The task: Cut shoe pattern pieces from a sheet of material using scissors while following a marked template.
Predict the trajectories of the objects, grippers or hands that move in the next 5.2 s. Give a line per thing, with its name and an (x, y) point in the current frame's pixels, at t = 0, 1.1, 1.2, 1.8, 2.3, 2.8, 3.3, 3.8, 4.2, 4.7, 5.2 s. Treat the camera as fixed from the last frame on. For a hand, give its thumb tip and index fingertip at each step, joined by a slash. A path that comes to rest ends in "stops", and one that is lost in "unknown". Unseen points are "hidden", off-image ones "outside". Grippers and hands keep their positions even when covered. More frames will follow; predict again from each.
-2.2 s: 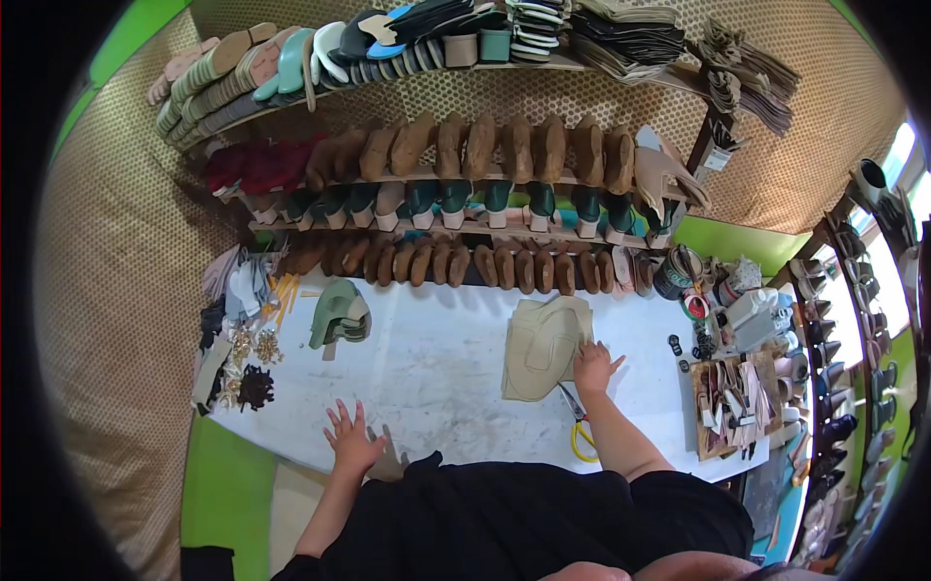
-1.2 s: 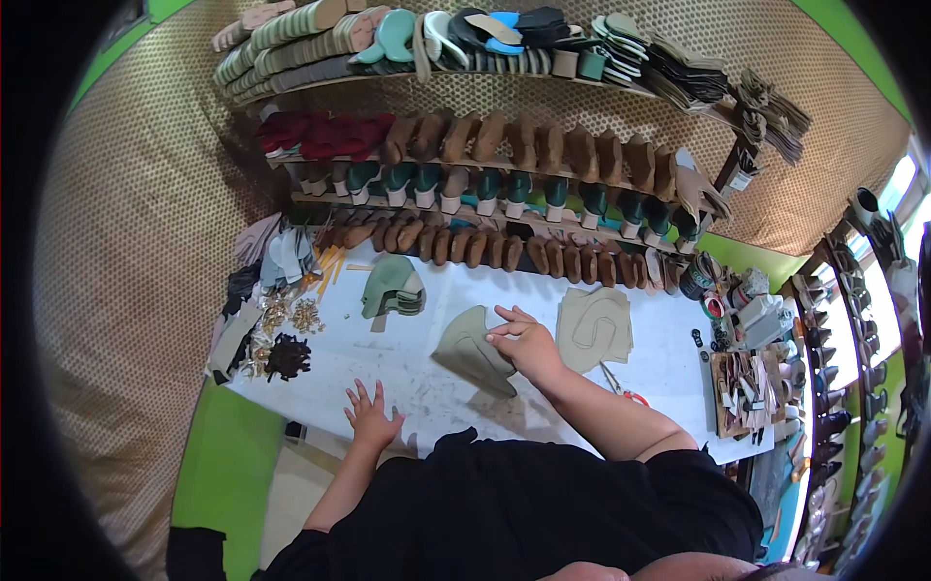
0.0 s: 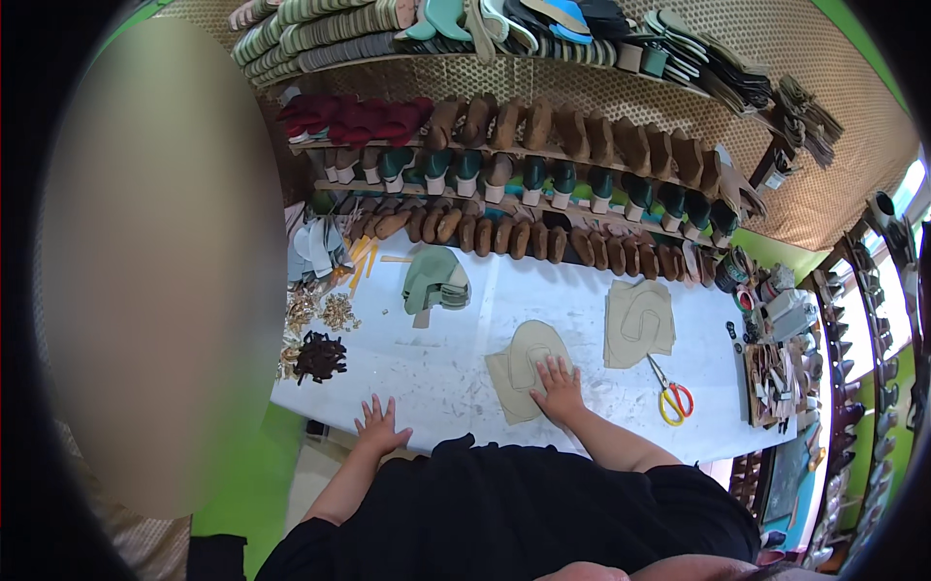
yellow and red handled scissors: (668, 389) (668, 389) (668, 389) (668, 389) (668, 389) (668, 389) (668, 389) (668, 389) (665, 387) (665, 392) (650, 409)
right hand: (531, 394)/(540, 362) (500, 386)/(506, 352) (498, 403)/(500, 369) (579, 378)/(599, 345) (632, 337)/(637, 328) (651, 342)/(649, 338) (630, 349)/(631, 345) (649, 388)/(655, 373) (666, 409)/(679, 387) (670, 414)/(676, 393) (643, 430)/(650, 417)

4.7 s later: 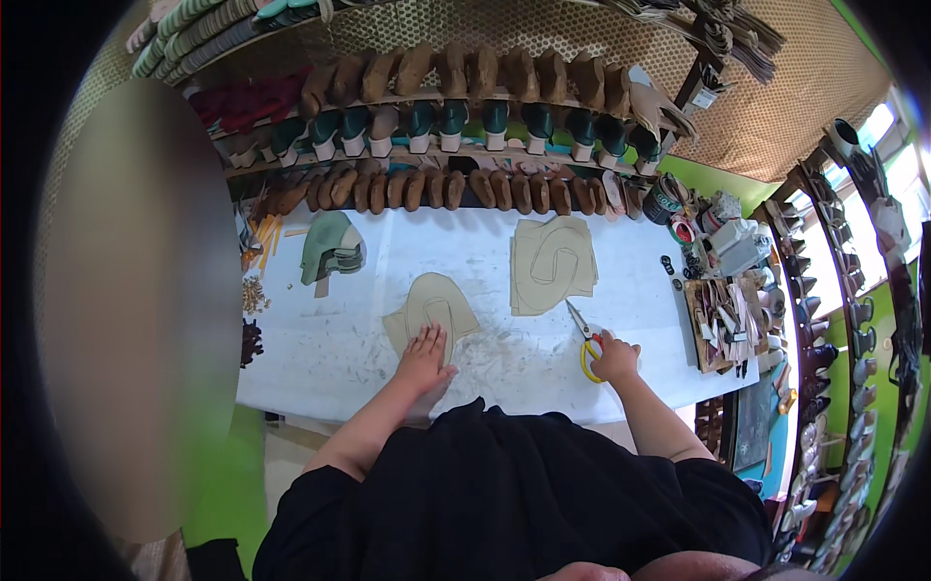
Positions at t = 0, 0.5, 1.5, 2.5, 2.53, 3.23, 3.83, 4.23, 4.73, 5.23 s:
beige marked sheet with rounded edge: (431, 320) (431, 322) (431, 325) (397, 320) stops
yellow and red handled scissors: (588, 340) (570, 360) (541, 365) (499, 342) (496, 340) (483, 336) (493, 340) (492, 344) (491, 345) (470, 344)
right hand: (601, 363)/(607, 339) (569, 383)/(579, 367) (538, 383)/(564, 362) (495, 360)/(520, 342) (492, 359)/(518, 340) (484, 354)/(504, 337) (490, 358)/(512, 345) (487, 361)/(510, 347) (487, 356)/(510, 357) (467, 344)/(476, 367)

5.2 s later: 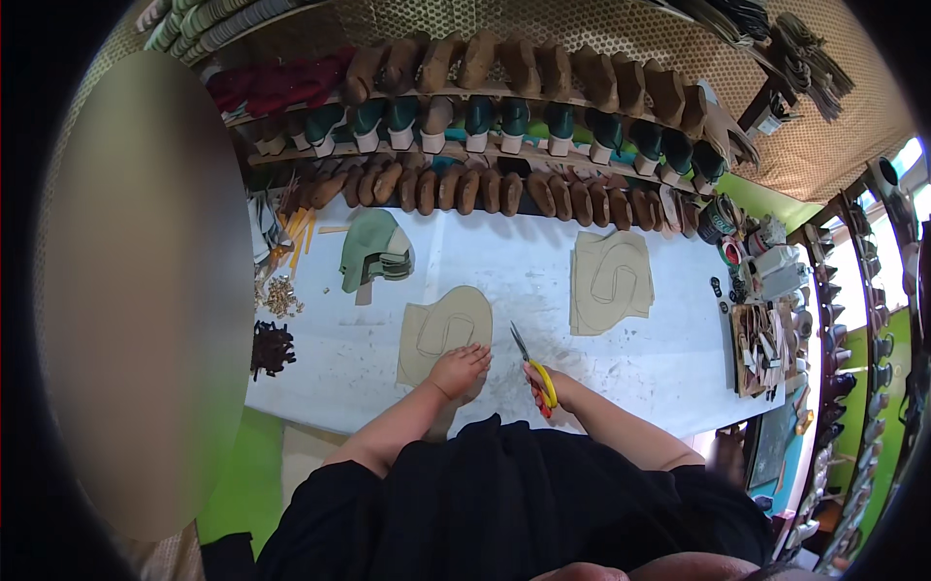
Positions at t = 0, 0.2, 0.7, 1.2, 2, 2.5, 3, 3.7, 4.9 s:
yellow and red handled scissors: (531, 366) (525, 367) (511, 365) stops
right hand: (522, 362)/(528, 384) (515, 365)/(519, 384) (500, 361)/(499, 377) (498, 359)/(500, 377) (501, 355)/(499, 374) (496, 358)/(496, 375) (494, 359)/(497, 377) (494, 359)/(499, 379) (498, 359)/(508, 377)

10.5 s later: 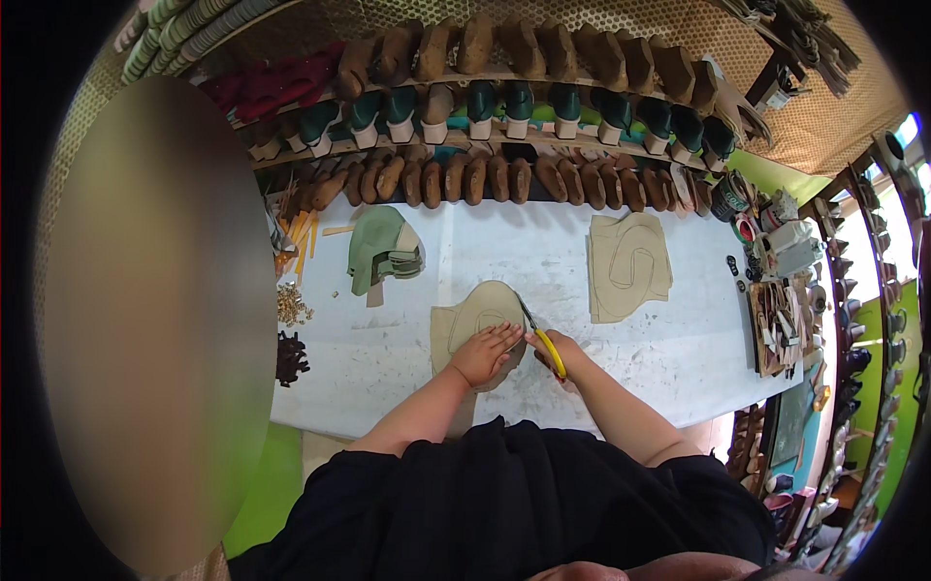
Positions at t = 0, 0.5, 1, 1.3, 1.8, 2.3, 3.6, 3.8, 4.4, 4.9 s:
yellow and red handled scissors: (538, 333) (538, 330) (538, 328) (540, 327) (543, 335) (543, 339) (540, 355) stops
right hand: (527, 333)/(542, 350) (529, 332)/(544, 352) (526, 331)/(541, 344) (529, 327)/(545, 345) (534, 336)/(548, 350) (533, 340)/(548, 352) (529, 354)/(540, 372) (529, 354)/(538, 371) (527, 348)/(539, 365) (534, 350)/(545, 368)

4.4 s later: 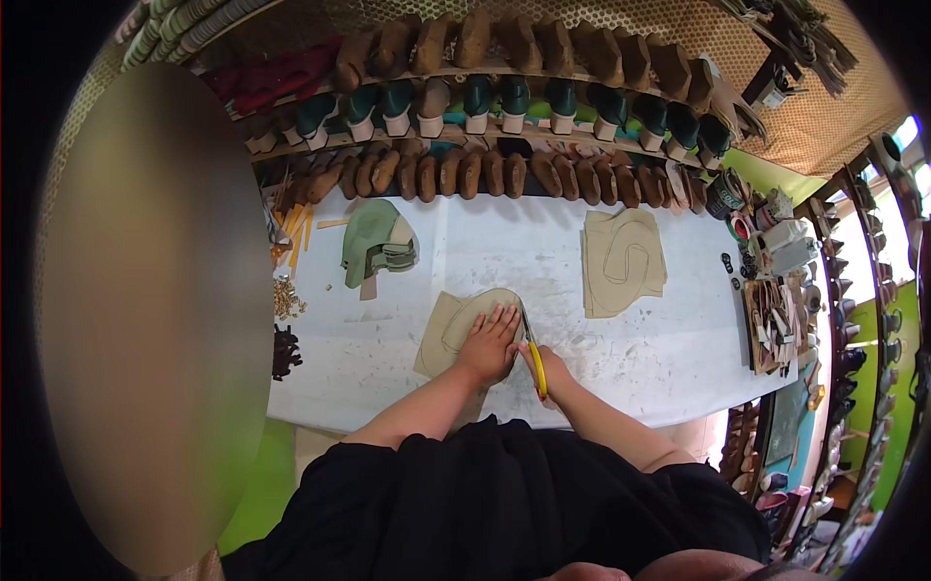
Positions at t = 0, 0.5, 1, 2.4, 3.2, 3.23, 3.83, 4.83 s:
left hand: (517, 345)/(516, 314) (522, 350)/(514, 315) (516, 383)/(512, 340) (495, 357)/(500, 346) unknown
right hand: (521, 342)/(532, 360) (528, 345)/(539, 363) (539, 347)/(544, 367) (531, 350)/(532, 365) (522, 336)/(533, 357) stops

